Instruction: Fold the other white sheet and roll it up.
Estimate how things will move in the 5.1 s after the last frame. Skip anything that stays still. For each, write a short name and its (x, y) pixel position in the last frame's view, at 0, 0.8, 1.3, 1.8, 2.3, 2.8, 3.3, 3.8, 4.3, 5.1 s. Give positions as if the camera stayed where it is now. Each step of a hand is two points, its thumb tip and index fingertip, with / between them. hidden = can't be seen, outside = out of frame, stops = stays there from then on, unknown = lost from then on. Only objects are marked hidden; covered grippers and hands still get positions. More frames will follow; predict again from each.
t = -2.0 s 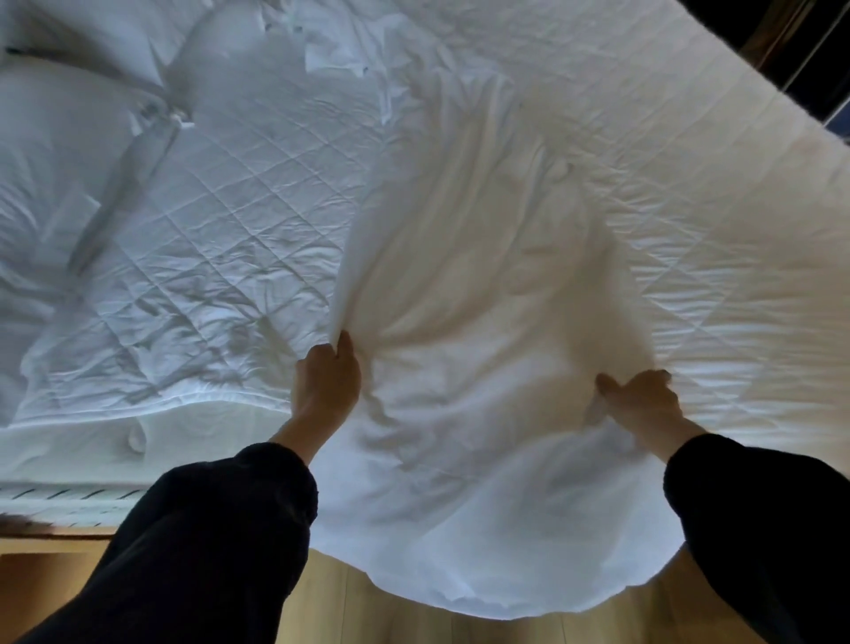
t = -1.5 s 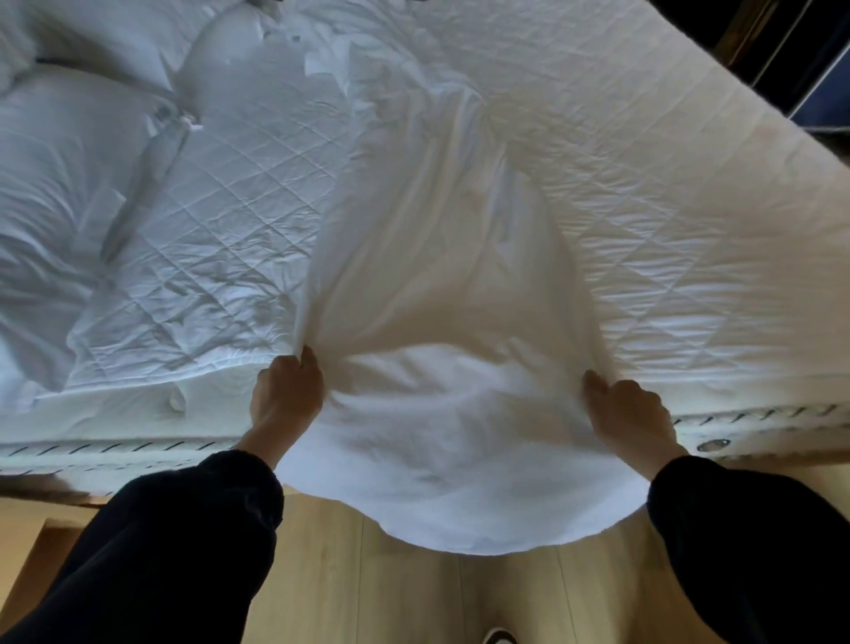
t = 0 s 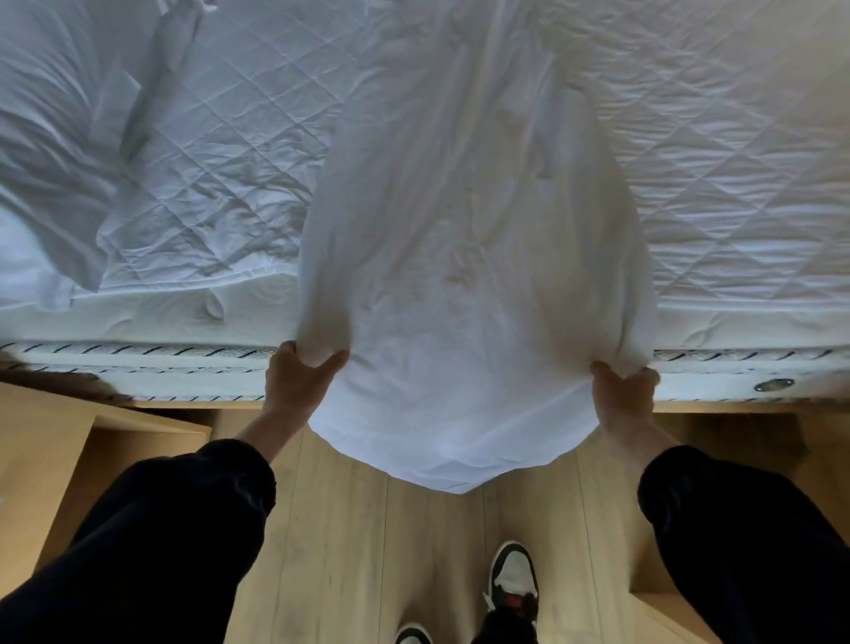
white bed sheet: (471, 239) (475, 113) outside outside outside outside outside outside outside (437, 27)
left hand: (346, 352)/(317, 352) (277, 110)/(257, 110) outside outside outside outside (414, 110)/(424, 45) (415, 65)/(424, 52) (411, 48)/(423, 31) (365, 180)/(386, 157)
right hand: (594, 367)/(632, 371) (728, 76)/(733, 62) outside outside outside (505, 6)/outside (506, 106)/(487, 60) (488, 58)/(484, 38) (496, 29)/(489, 13) (487, 158)/(475, 133)

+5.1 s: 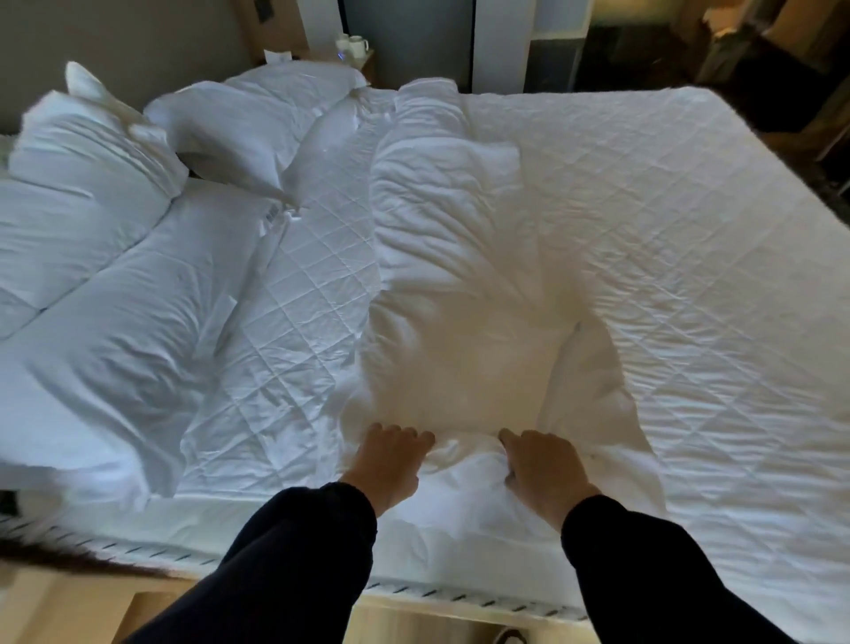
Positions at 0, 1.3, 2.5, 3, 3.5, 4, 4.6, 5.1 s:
white bed sheet: (471, 345) (459, 289) (460, 303) (465, 301) (465, 307) (464, 305) (478, 279) (477, 299)
left hand: (406, 460)/(424, 434) (416, 344)/(418, 304) (399, 351)/(408, 341) (431, 314)/(421, 274) (430, 336)/(403, 322) (416, 322)/(398, 320) (441, 248)/(429, 237) (436, 301)/(409, 282)
right hand: (506, 458)/(497, 428) (503, 330)/(495, 305) (499, 371)/(502, 334) (487, 336)/(495, 319) (533, 337)/(546, 343) (542, 340)/(556, 335) (578, 280)/(594, 265) (540, 351)/(593, 342)

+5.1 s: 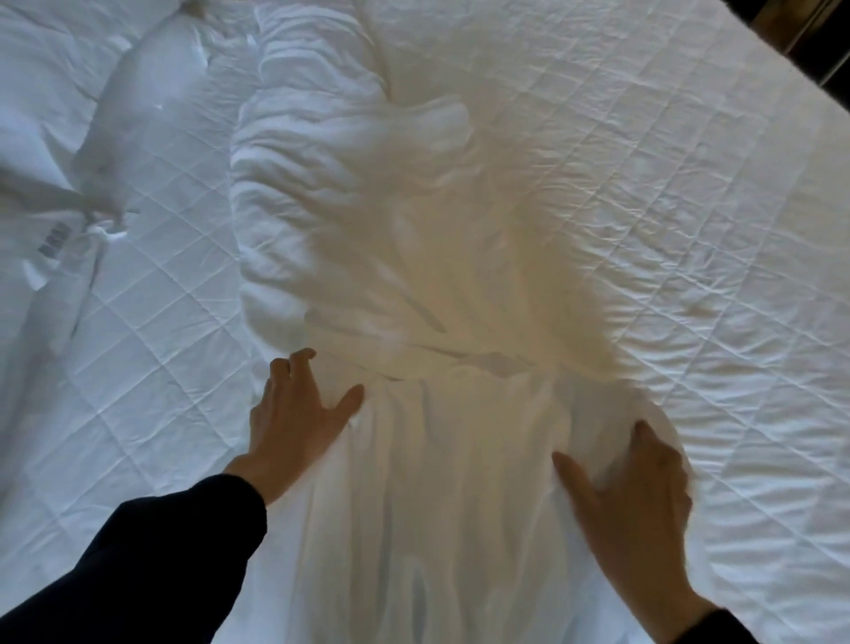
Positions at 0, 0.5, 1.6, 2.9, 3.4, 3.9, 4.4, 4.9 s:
white bed sheet: (432, 372) (430, 383) (447, 400) (440, 359) (414, 488) (389, 608) (361, 355) (382, 325)
left hand: (361, 385)/(308, 352) (311, 410)/(290, 423) (513, 615)/(491, 500) (342, 622)/(385, 510) outside outside (324, 456)/(298, 389) (346, 438)/(318, 377)
right hand: (555, 459)/(640, 428) (585, 425)/(598, 447) (628, 568)/(631, 564) (544, 641)/(539, 559) outside outside (381, 487)/(394, 419) (408, 415)/(419, 356)

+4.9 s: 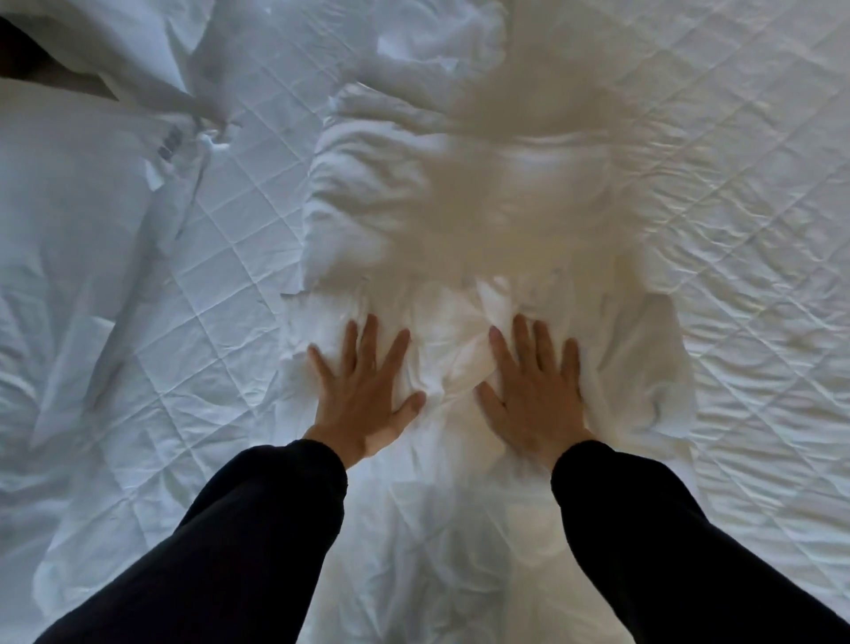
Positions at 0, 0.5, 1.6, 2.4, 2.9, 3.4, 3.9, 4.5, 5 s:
white bed sheet: (471, 292) (471, 293) (473, 321) (485, 339) (483, 339) (502, 332) (493, 340) (465, 333) (461, 354)
left hand: (421, 391)/(401, 328) (423, 386)/(398, 336) (419, 391)/(394, 339) (429, 374)/(403, 354) (421, 387)/(401, 353) (451, 366)/(419, 339) (422, 409)/(403, 409) (323, 421)/(325, 418) (402, 510)/(404, 463)
right hand: (480, 383)/(499, 328) (475, 388)/(492, 335) (475, 389)/(493, 336) (544, 434)/(552, 431) (606, 458)/(626, 448) (659, 427)/(657, 443) (453, 428)/(456, 410) (469, 409)/(480, 388) (435, 465)/(432, 418)

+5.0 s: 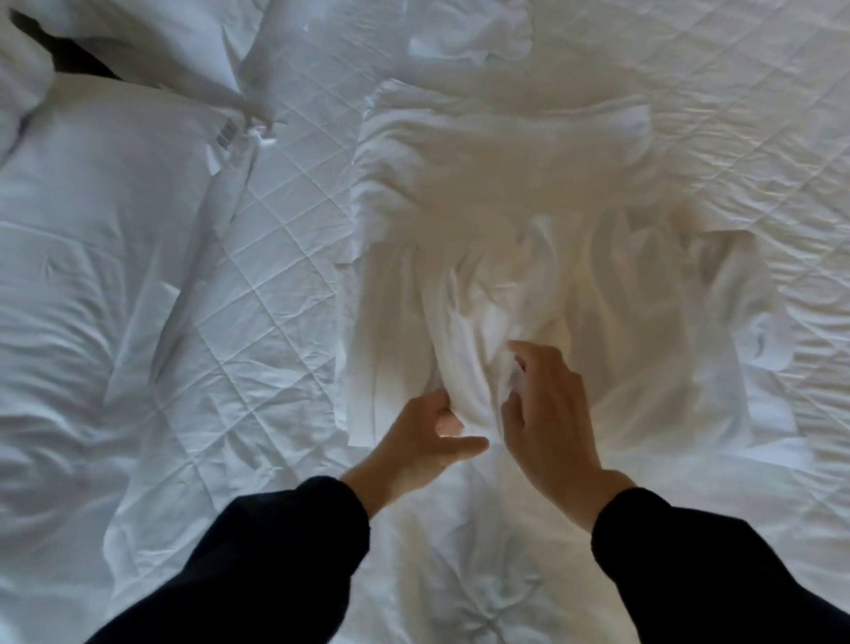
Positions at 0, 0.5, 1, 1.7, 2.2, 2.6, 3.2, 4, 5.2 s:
white bed sheet: (538, 279) (527, 247) (532, 267) (526, 270) (520, 274) (519, 270) (525, 274) (607, 364) (550, 271)
left hand: (486, 444)/(479, 403) (418, 342)/(410, 342) (411, 406)/(397, 413) (441, 281)/(400, 312) (343, 275)/(333, 285) (442, 292)/(436, 257) (472, 466)/(466, 352) (484, 533)/(462, 487) (396, 304)/(398, 296)
right hand: (517, 397)/(511, 348) (568, 346)/(546, 286) (557, 343)/(548, 320) (508, 380)/(510, 361) (510, 337)/(517, 293) (505, 305)/(499, 265) (577, 473)/(554, 366) (681, 525)/(646, 500) (433, 345)/(430, 304)

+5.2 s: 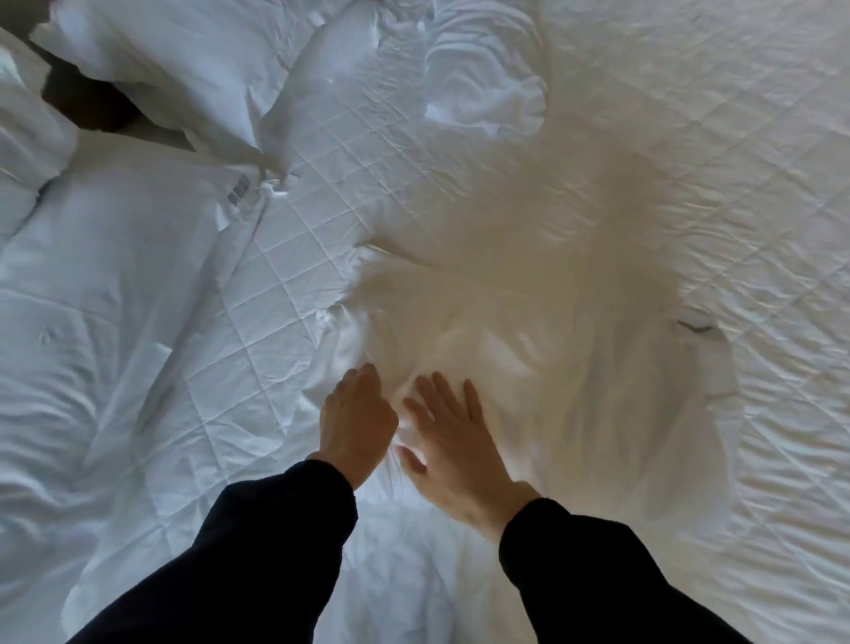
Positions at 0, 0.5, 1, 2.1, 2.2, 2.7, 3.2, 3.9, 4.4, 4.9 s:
white bed sheet: (525, 385) (516, 398) (501, 421) (497, 378) (498, 377) (496, 406) (493, 422) (483, 396) (479, 398) (493, 407)
left hand: (371, 402)/(374, 394) (370, 428)/(349, 429) (310, 453)/(315, 463) (349, 421)/(326, 428) (331, 426)/(314, 430) (274, 462)/(287, 429) (385, 408)/(369, 359) (345, 315)/(344, 321) (435, 337)/(427, 316) (416, 365)/(407, 328)
right hand: (402, 447)/(406, 401) (400, 473)/(397, 407) (428, 472)/(405, 431) (452, 366)/(441, 351) (460, 369)/(447, 353) (454, 451)/(435, 415) (432, 473)/(434, 456) (468, 315)/(492, 334) (462, 340)/(469, 319) (491, 395)/(505, 362)

